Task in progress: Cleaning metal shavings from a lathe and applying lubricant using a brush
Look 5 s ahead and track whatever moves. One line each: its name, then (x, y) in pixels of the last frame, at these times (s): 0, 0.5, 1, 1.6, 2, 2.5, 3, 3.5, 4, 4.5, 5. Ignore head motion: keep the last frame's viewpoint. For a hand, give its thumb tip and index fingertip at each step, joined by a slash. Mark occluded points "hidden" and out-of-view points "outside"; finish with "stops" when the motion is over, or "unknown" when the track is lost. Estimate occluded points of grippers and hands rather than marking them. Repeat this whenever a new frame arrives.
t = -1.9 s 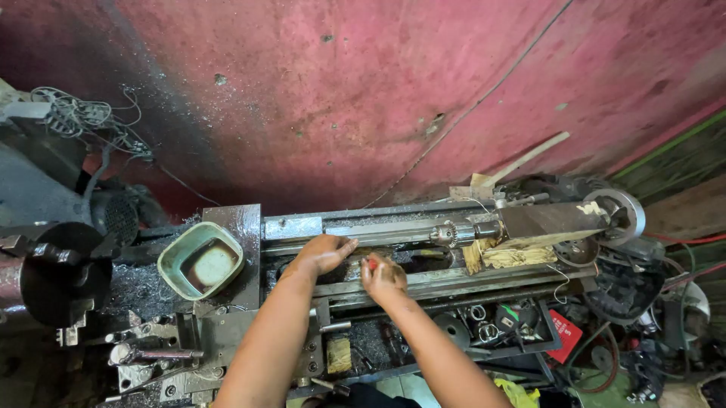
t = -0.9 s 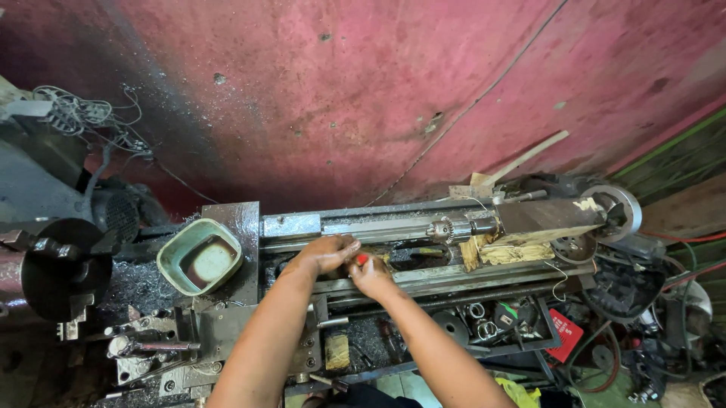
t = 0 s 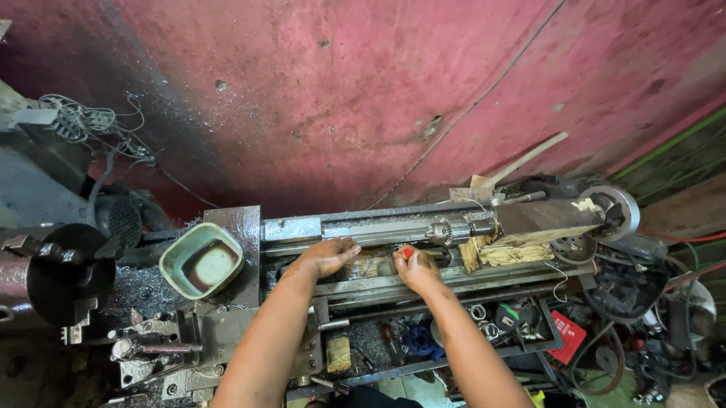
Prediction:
red-handled paintbrush: (405, 254) (380, 269) (345, 279) (382, 272) (410, 267) (432, 262) (439, 248) (408, 247) (355, 250) (351, 255) (352, 257)
left hand: (360, 244)/(352, 245) (357, 244)/(350, 248) (356, 243)/(349, 253) (356, 243)/(349, 245) (352, 243)/(346, 248) (354, 240)/(343, 246) (351, 243)/(344, 249) (348, 243)/(342, 248) (350, 234)/(343, 245) (347, 223)/(344, 246) (344, 223)/(344, 245)
right hand: (397, 256)/(398, 258) (378, 276)/(378, 273) (348, 282)/(344, 279) (382, 278)/(377, 271) (407, 273)/(404, 265) (431, 265)/(429, 259) (441, 260)/(441, 259) (425, 254)/(423, 252) (343, 259)/(358, 264) (346, 251)/(348, 255) (331, 254)/(335, 263)

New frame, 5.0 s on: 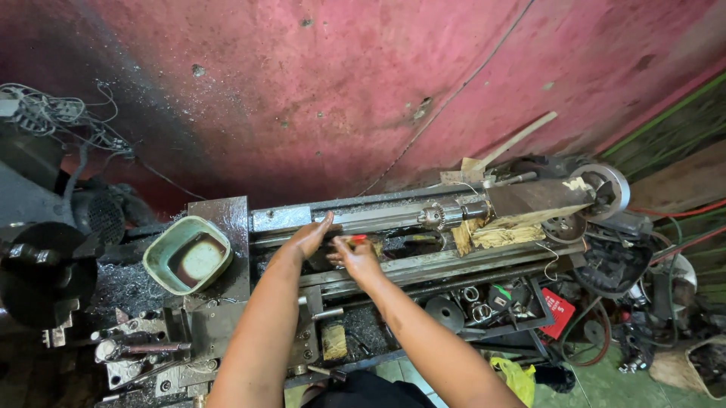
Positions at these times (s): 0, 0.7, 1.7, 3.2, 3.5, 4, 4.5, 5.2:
red-handled paintbrush: (346, 243) (352, 264) (436, 270) (426, 243) (387, 246) (318, 270) (308, 265) (363, 248)
left hand: (336, 208)/(337, 230) (338, 208)/(335, 229) (351, 226)/(341, 234) (328, 223)/(329, 210) (321, 220)/(326, 211) (307, 203)/(308, 210) (304, 204)/(304, 211) (321, 208)/(321, 212)
right hand: (325, 241)/(329, 249) (347, 271)/(343, 270) (428, 281)/(432, 274) (419, 242)/(419, 233) (376, 254)/(375, 248) (311, 271)/(311, 272) (294, 276)/(297, 264) (363, 257)/(354, 255)

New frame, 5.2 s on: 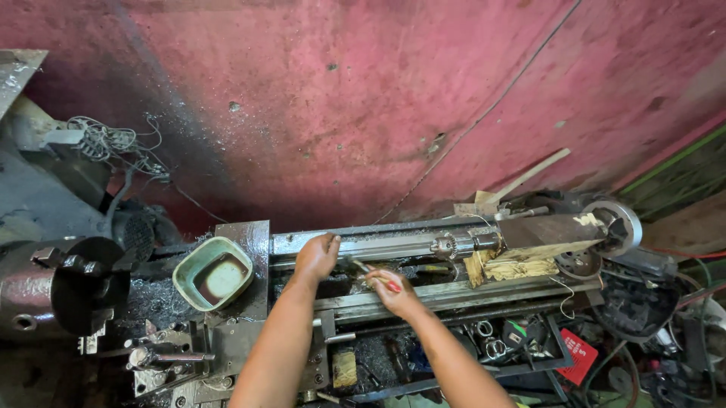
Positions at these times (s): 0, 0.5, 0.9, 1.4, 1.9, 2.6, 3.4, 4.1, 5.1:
red-handled paintbrush: (377, 277) (436, 271) (428, 257) (354, 256) (366, 251) (368, 255) (444, 261) (362, 248) (294, 265)
left hand: (338, 236)/(337, 240) (340, 238)/(339, 241) (335, 234)/(332, 237) (328, 228)/(331, 235) (329, 227)/(331, 235) (357, 245)/(351, 248) (364, 279)/(363, 273) (339, 277)/(333, 261) (312, 300)/(299, 282)
right hand: (376, 285)/(367, 283) (429, 277)/(426, 272) (422, 258)/(427, 269) (347, 257)/(350, 259) (368, 248)/(362, 248) (365, 247)/(365, 258) (437, 263)/(435, 256) (349, 244)/(357, 248) (283, 266)/(313, 257)

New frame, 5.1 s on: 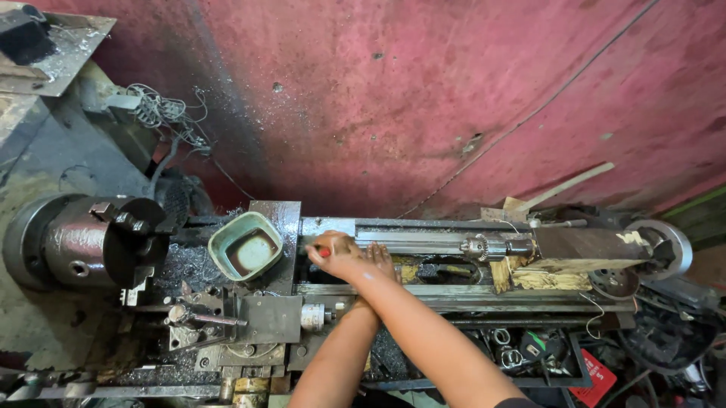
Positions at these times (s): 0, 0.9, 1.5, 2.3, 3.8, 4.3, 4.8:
red-handled paintbrush: (321, 250) (335, 272) (348, 264) (411, 272) (366, 225) (364, 221) (325, 236)
left hand: (334, 287)/(323, 268) (319, 328)/(310, 310) (403, 289)/(391, 276) (376, 268)/(375, 259) (393, 280)/(376, 254) (396, 282)/(376, 255) (393, 286)/(376, 263)
right hand: (311, 251)/(339, 245) (324, 273)/(326, 271) (342, 269)/(345, 264) (404, 274)/(398, 267) (363, 222)/(363, 221) (362, 218)/(362, 219) (324, 238)/(318, 235)

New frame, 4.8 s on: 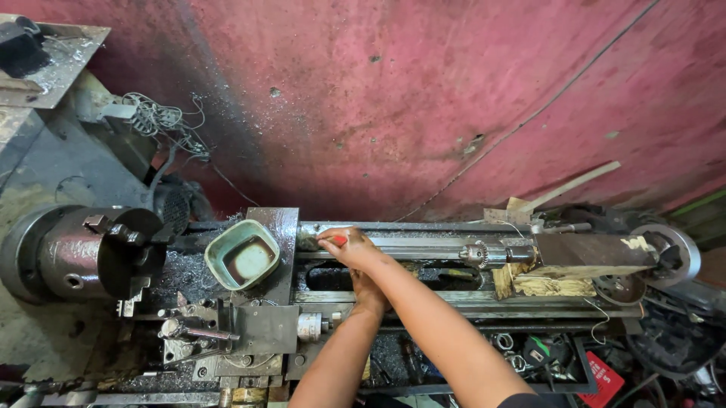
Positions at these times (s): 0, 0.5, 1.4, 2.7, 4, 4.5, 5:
red-handled paintbrush: (326, 239) (389, 236) (362, 290) (393, 343) (322, 363) (319, 365) (306, 401)
left hand: (395, 289)/(377, 265) (376, 287)/(366, 278) (355, 305)/(334, 320) (350, 314)/(327, 323) (345, 319)/(330, 325) (345, 320)/(327, 325) (353, 315)/(328, 321)
right hand: (324, 241)/(318, 238) (390, 240)/(384, 234) (360, 298)/(354, 293) (390, 333)/(386, 329) (312, 356)/(310, 347) (316, 365)/(307, 356) outside/(288, 397)

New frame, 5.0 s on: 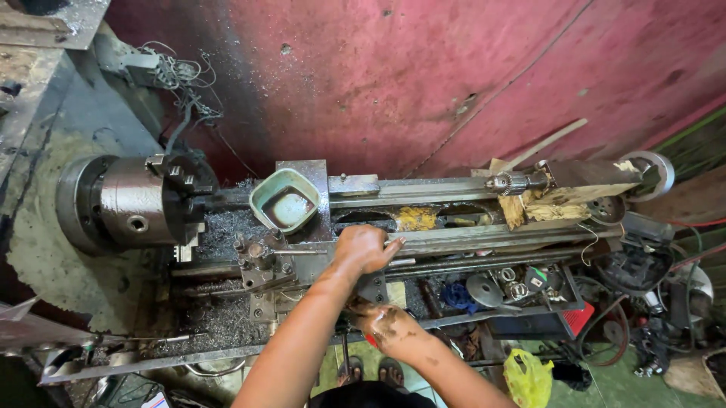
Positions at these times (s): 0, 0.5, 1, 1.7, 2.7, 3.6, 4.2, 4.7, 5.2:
red-handled paintbrush: (364, 322) (368, 330) (403, 315) (397, 310) (394, 310) (389, 307) (377, 300) (372, 297) (364, 296)
right hand: (375, 328)/(347, 321) (387, 345)/(361, 338) (416, 334)/(394, 321) (401, 305)/(393, 299) (412, 325)/(392, 300) (404, 303)/(390, 301) (378, 315)/(370, 292) (375, 309)/(366, 286) (360, 298)/(354, 285)

